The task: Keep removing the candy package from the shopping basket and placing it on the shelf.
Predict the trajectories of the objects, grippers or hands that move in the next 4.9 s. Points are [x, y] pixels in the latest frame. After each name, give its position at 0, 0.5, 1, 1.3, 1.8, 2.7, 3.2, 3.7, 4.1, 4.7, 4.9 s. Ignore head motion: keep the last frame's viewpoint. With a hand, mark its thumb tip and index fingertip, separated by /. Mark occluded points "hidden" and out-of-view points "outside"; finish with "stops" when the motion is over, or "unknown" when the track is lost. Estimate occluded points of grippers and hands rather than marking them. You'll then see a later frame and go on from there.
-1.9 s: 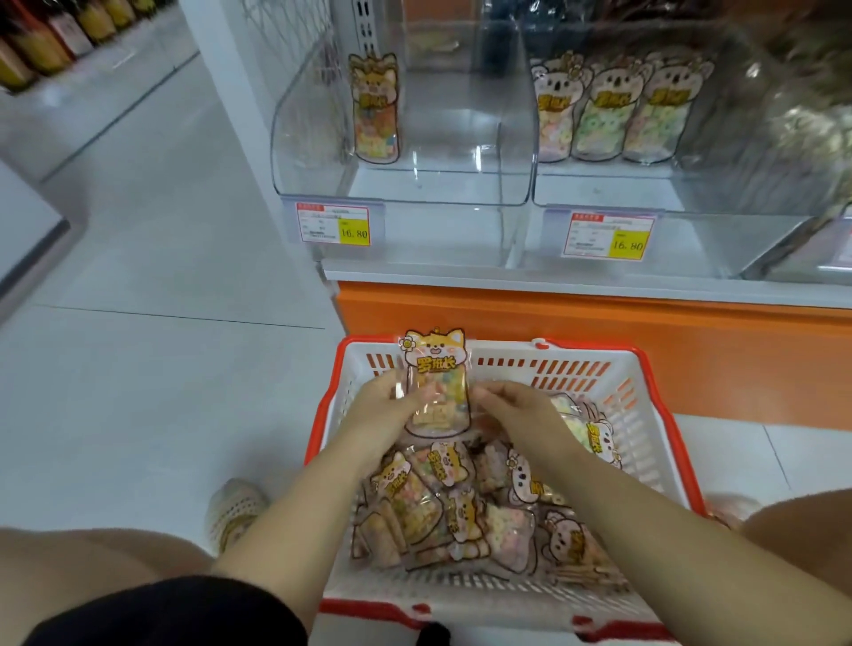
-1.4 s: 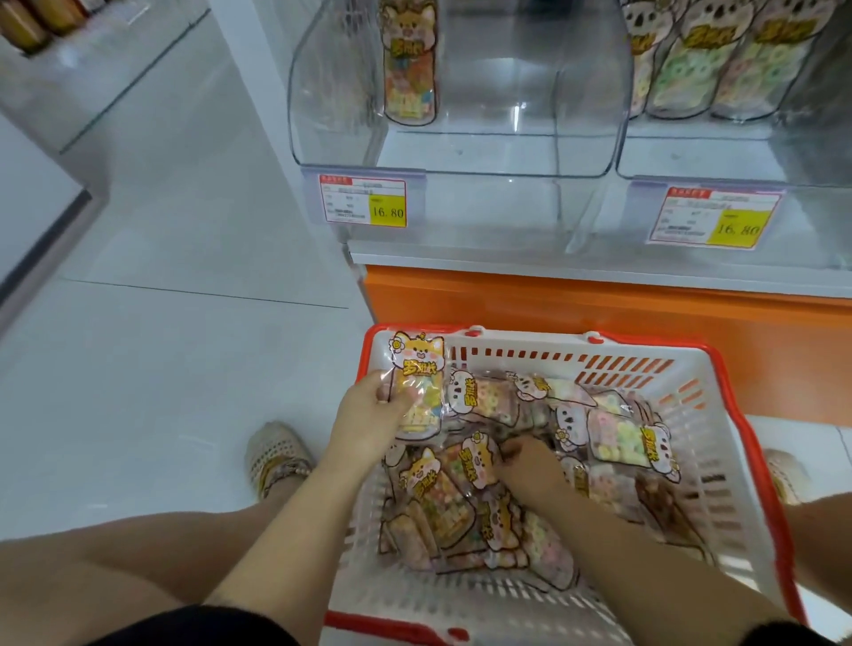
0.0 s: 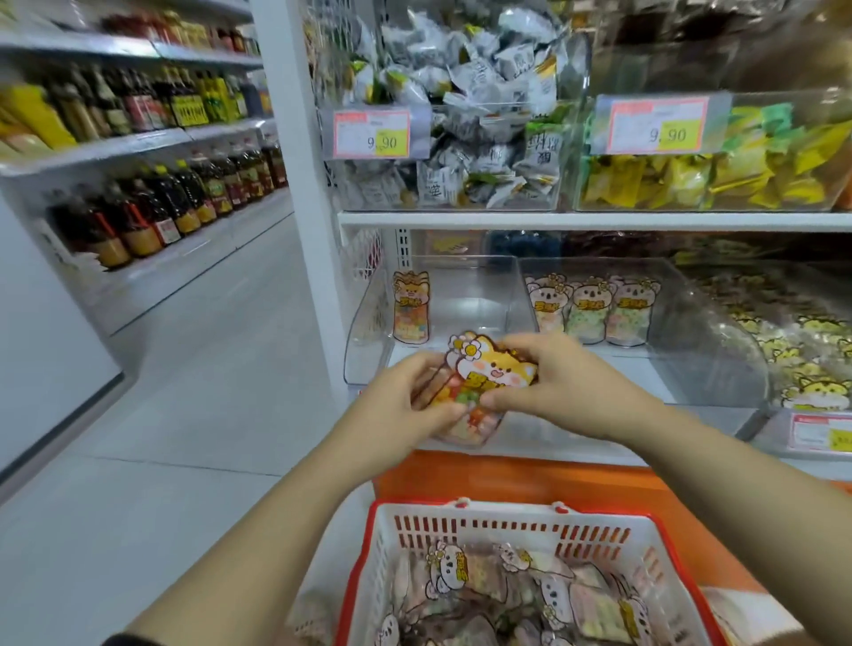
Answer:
orange fox candy packages: [477, 388] [468, 305] [457, 306] [457, 305] [458, 304] [454, 301] [453, 300] [454, 301] [459, 299] [448, 304] [447, 304]
left hand: [468, 412]/[463, 368] [420, 351]/[428, 342] [417, 353]/[422, 348] [416, 356]/[427, 340] [419, 363]/[425, 348] [423, 361]/[424, 331] stops
right hand: [476, 401]/[486, 383] [484, 306]/[483, 296] [476, 299]/[467, 302] [478, 298]/[472, 289] [462, 312]/[478, 310] [467, 308]/[476, 307] [472, 304]/[477, 302] [471, 303]/[474, 302] [482, 298]/[484, 297] [460, 308]/[477, 298] [462, 315]/[477, 299]

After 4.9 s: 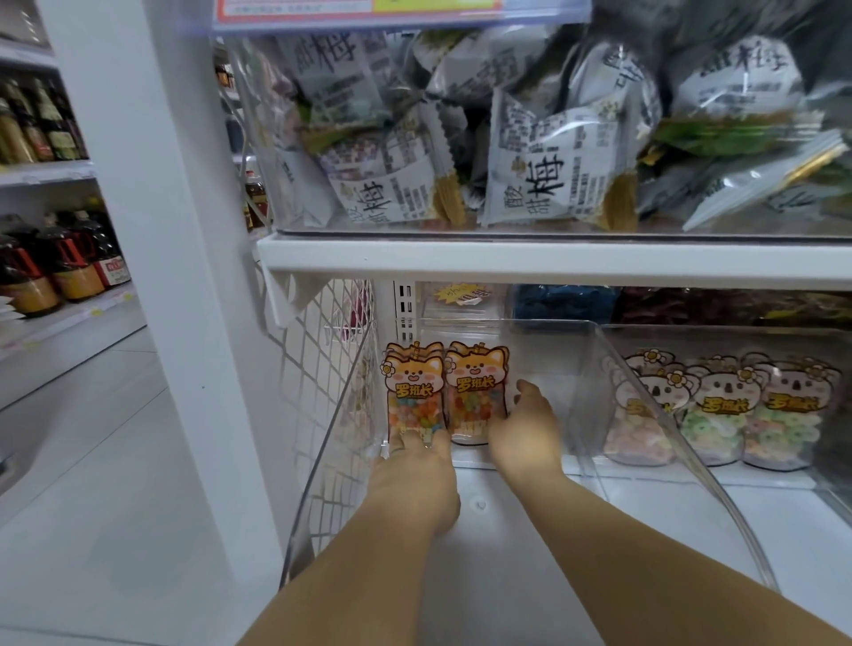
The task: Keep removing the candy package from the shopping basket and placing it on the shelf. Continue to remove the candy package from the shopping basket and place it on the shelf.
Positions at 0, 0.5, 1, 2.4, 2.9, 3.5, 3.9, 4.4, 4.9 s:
left hand: [442, 493]/[437, 439] [439, 493]/[432, 441] outside/[561, 582] outside outside outside outside outside outside
right hand: [500, 411]/[518, 383] [500, 410]/[529, 376] [636, 636]/[590, 543] outside outside outside outside outside outside

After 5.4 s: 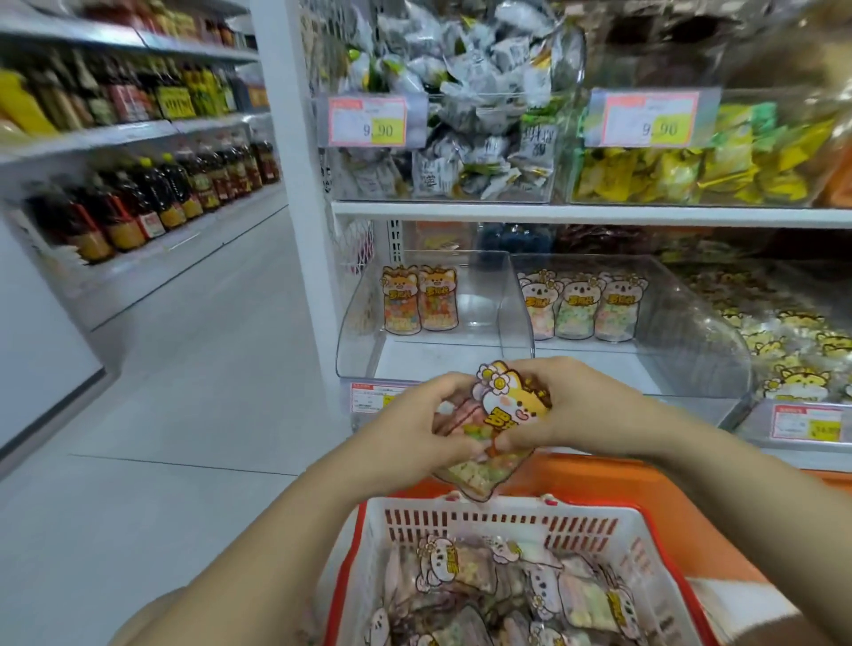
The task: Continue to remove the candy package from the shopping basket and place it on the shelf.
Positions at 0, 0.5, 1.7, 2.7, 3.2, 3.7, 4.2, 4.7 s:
orange fox candy packages: [490, 429] [486, 307] [480, 303] [477, 292] stops
left hand: [480, 449]/[491, 396] [430, 318]/[434, 299] [424, 302]/[440, 256] [421, 299]/[452, 264] [450, 341]/[455, 319] [476, 545]/[484, 532] outside [514, 581]/[498, 615]
right hand: [490, 448]/[487, 409] [488, 302]/[499, 292] [483, 281]/[478, 266] [471, 340]/[476, 323] [477, 346]/[466, 321] [547, 584]/[536, 570] outside [538, 621]/[544, 607]

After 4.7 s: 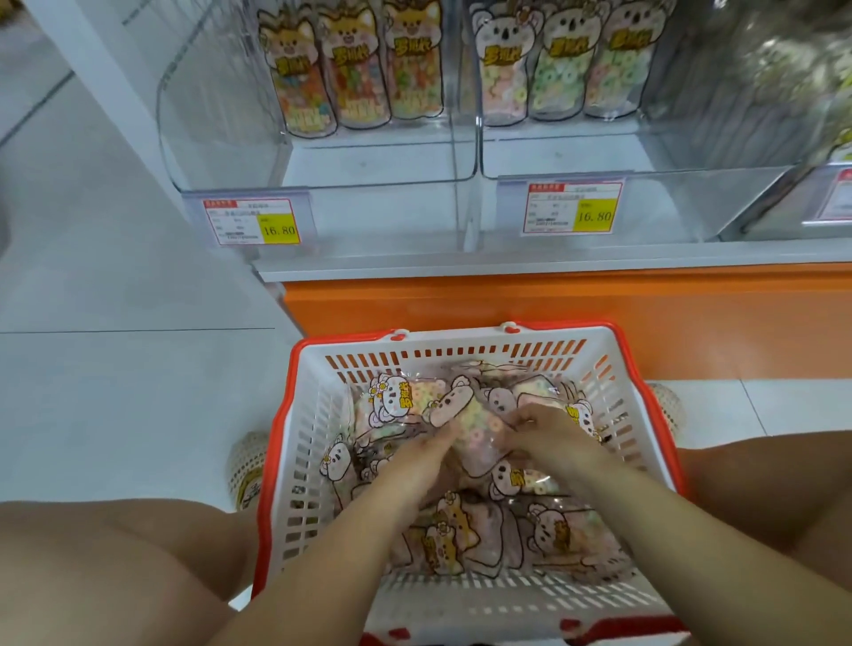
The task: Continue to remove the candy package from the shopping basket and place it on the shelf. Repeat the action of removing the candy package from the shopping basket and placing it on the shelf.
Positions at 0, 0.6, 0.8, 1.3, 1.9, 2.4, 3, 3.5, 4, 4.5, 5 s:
white koala candy packages: [559, 413] [545, 419] [546, 407] [542, 434] [541, 424] [557, 416] [547, 377] [627, 257] [638, 12] [513, 102] [512, 100]
left hand: [466, 416]/[454, 442] [439, 434]/[420, 413] [428, 423]/[420, 394] [486, 474]/[484, 449] [456, 502]/[467, 450] [445, 457]/[442, 438] [526, 335]/[529, 348] [600, 317]/[613, 200] [489, 163]/[485, 62] [483, 202]/[496, 160] [481, 229]/[491, 173]
right hand: [492, 447]/[499, 433] [542, 459]/[546, 403] [558, 419]/[547, 400] [564, 473]/[545, 453] [524, 433]/[585, 435] [565, 413]/[568, 421] [564, 341]/[568, 313] [636, 305]/[641, 179] [651, 62]/outside [520, 110]/[528, 60] [509, 106]/[529, 123]

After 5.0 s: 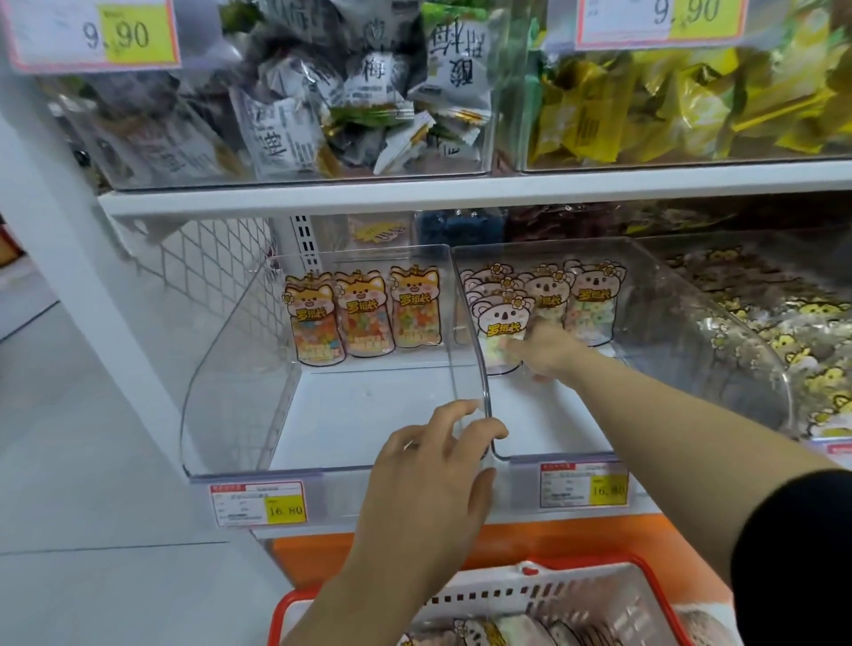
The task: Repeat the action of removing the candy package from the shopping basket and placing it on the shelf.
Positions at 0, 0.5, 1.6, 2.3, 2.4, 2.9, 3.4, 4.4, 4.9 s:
left hand: [495, 491]/[501, 443] [496, 496]/[503, 444] [493, 499]/[503, 447] [475, 511]/[494, 451] [467, 548]/[486, 490] outside outside outside outside
right hand: [500, 341]/[519, 350] [498, 337]/[517, 332] [496, 336]/[511, 351] [537, 384]/[547, 334] [570, 431]/[562, 374] outside outside outside outside

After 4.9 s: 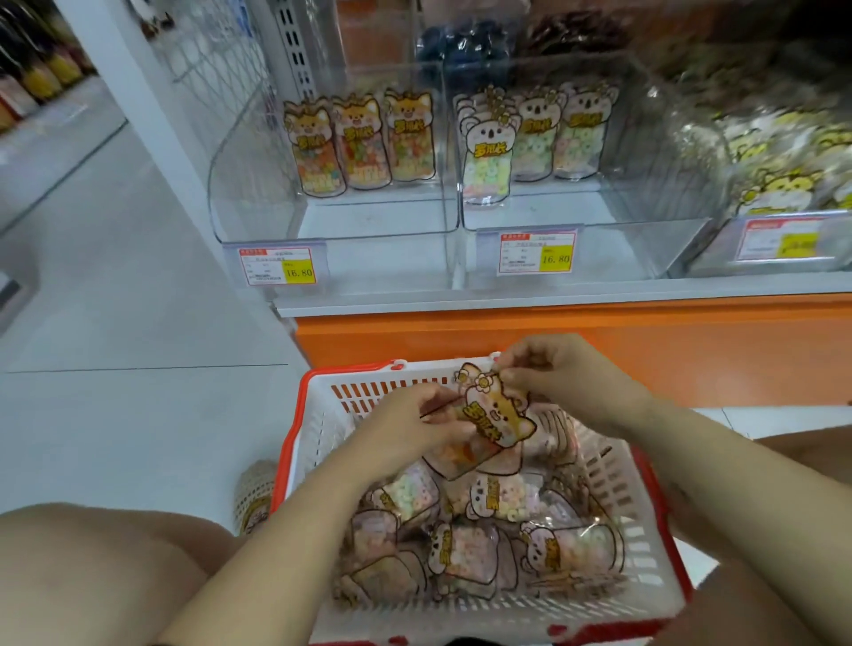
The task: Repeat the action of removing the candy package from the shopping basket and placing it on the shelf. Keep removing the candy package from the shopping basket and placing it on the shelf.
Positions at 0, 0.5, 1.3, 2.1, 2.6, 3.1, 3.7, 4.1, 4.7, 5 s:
orange fox candy packages: [479, 426] [494, 373] [545, 318] [423, 156] [336, 163] [332, 165] [327, 166] stops
left hand: [475, 430]/[468, 400] [458, 376]/[472, 367] [546, 332]/[547, 302] [360, 202]/[331, 129] [278, 225]/[285, 205] stops
right hand: [503, 381]/[496, 380] [532, 318]/[527, 338] [572, 269]/[574, 248] [451, 169]/[437, 145] [354, 164]/[351, 153] [343, 181]/[357, 172] [337, 188]/[354, 184] [337, 210]/[344, 207] stops

